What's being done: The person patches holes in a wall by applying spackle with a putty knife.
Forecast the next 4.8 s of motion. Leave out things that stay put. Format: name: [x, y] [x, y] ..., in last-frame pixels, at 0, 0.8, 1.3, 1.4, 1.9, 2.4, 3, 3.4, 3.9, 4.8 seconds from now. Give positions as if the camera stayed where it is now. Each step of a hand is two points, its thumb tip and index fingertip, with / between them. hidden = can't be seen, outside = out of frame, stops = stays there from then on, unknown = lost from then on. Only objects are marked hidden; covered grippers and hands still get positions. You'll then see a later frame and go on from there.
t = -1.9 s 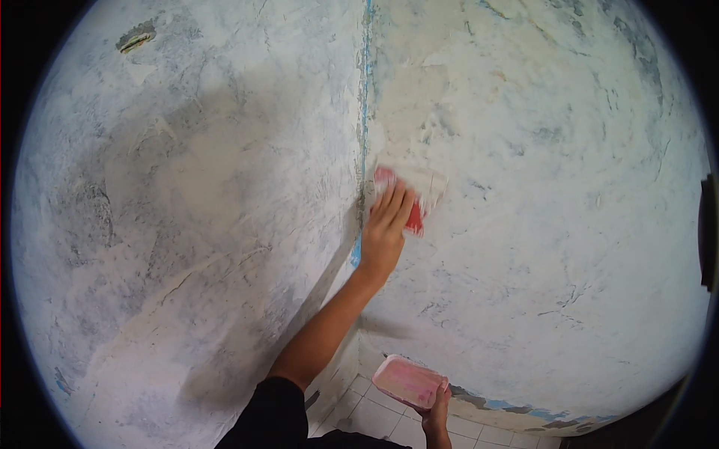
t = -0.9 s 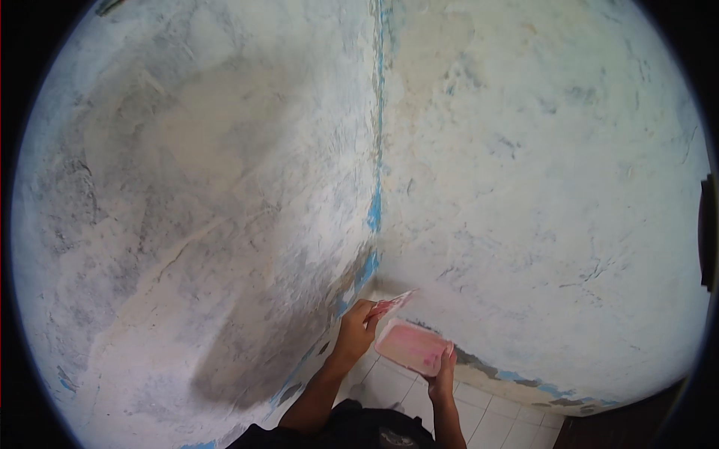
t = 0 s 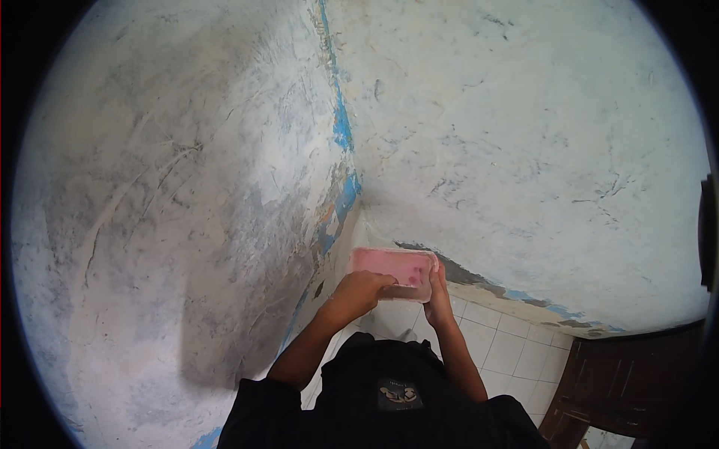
red plastic putty knife: [398, 290] [395, 243] [320, 33] outside outside outside outside outside outside [348, 17]
pink spackle tub: [393, 274] [412, 253] [416, 252] [420, 254] [431, 259] [422, 263] [431, 265] [431, 265] [425, 270] [439, 273]
left hand: [382, 291]/[394, 284] [384, 252]/[384, 247] [327, 59]/[322, 43] [335, 14]/outside [416, 34]/outside outside outside outside outside [365, 46]/[349, 11]
right hand: [436, 266]/[428, 254] [455, 252]/[447, 241] [461, 254]/[456, 243] [464, 257]/[459, 245] [475, 262]/[469, 252] [468, 263]/[459, 254] [473, 266]/[466, 258] [474, 269]/[468, 260] [468, 271]/[461, 262] [481, 276]/[474, 267]

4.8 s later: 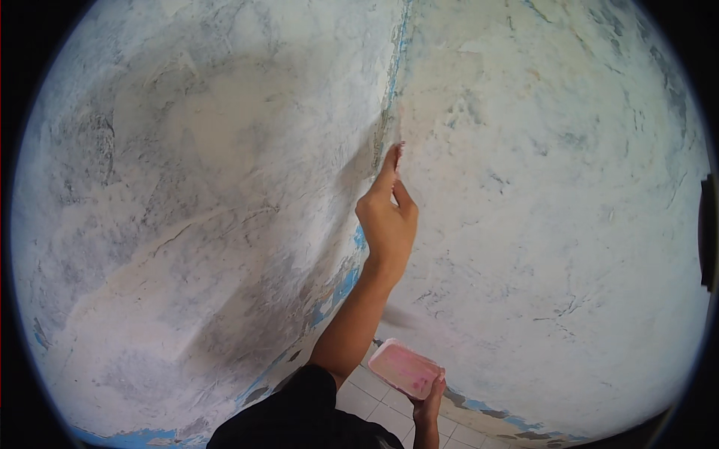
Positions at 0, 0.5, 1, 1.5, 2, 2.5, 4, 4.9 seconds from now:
red plastic putty knife: [397, 153] [433, 194] [382, 157] [421, 190] [398, 186] [401, 169] [446, 226] [387, 198]
pink spackle tub: [406, 369] [406, 369] [385, 370] [401, 370] [397, 369] [396, 374] [404, 370] [397, 370]
left hand: [401, 179]/[399, 149] [417, 220]/[421, 190] [378, 185]/[378, 157] [407, 215]/[409, 183] [402, 215]/[402, 186] [392, 196]/[393, 167] [426, 252]/[435, 218] [380, 219]/[376, 193]
right hand: [443, 377]/[438, 370] [442, 376]/[439, 369] [422, 376]/[417, 369] [438, 377]/[433, 370] [434, 375]/[429, 368] [434, 380]/[430, 373] [441, 376]/[436, 370] [433, 376]/[428, 369]

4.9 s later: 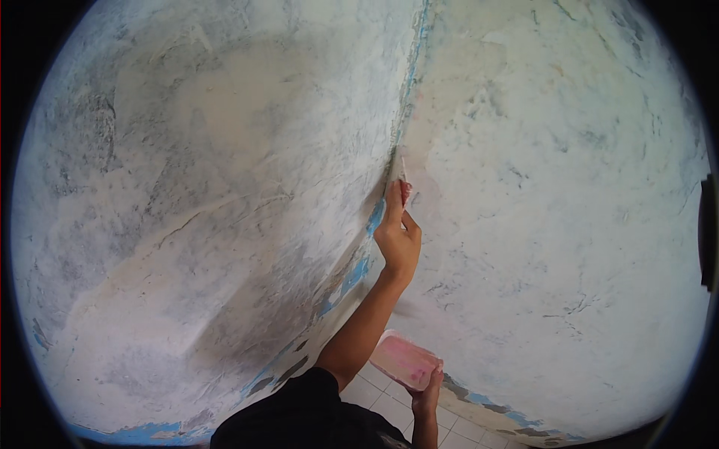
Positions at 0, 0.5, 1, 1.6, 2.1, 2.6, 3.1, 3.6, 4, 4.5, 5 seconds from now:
red plastic putty knife: [404, 186] [437, 222] [441, 266] [384, 353] [388, 365] [378, 356] [389, 337] [382, 234] [422, 260] [409, 198] [392, 263]
pink spackle tub: [404, 360] [415, 366] [405, 366] [386, 356] [378, 349] [380, 346] [394, 337] [410, 336] [409, 348] [402, 348] [406, 352]
left hand: [396, 208]/[393, 181] [426, 245]/[429, 215] [425, 287]/[431, 261] [375, 356]/[381, 350] [380, 365]/[390, 362] [365, 352]/[374, 349] [376, 339]/[389, 335] [383, 247]/[384, 237] [412, 275]/[425, 255] [395, 219]/[414, 202] [380, 277]/[395, 260]
right hand: [441, 368]/[436, 361] [450, 373]/[445, 367] [437, 367]/[431, 361] [418, 359]/[415, 351] [417, 352]/[413, 342] [420, 348]/[412, 336] [430, 344]/[424, 335] [448, 348]/[442, 338] [444, 357]/[439, 349] [440, 359]/[434, 351] [443, 362]/[437, 356]

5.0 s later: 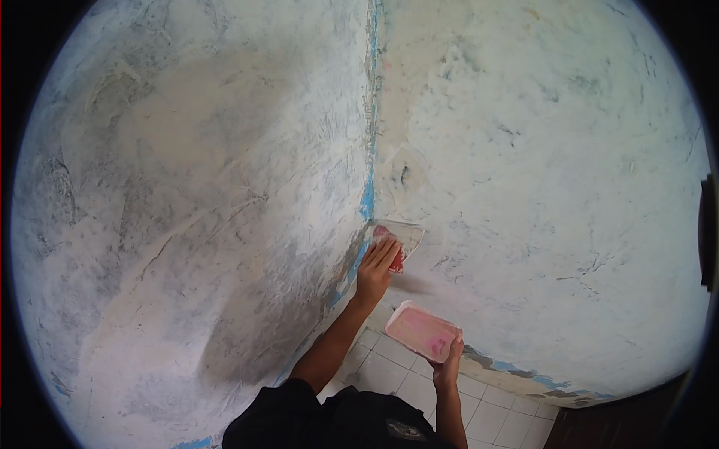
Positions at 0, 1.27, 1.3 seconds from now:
red plastic putty knife: [395, 244] [400, 209] [399, 216]
left hand: [385, 260]/[397, 241] [392, 225]/[405, 202] [390, 233]/[403, 211]

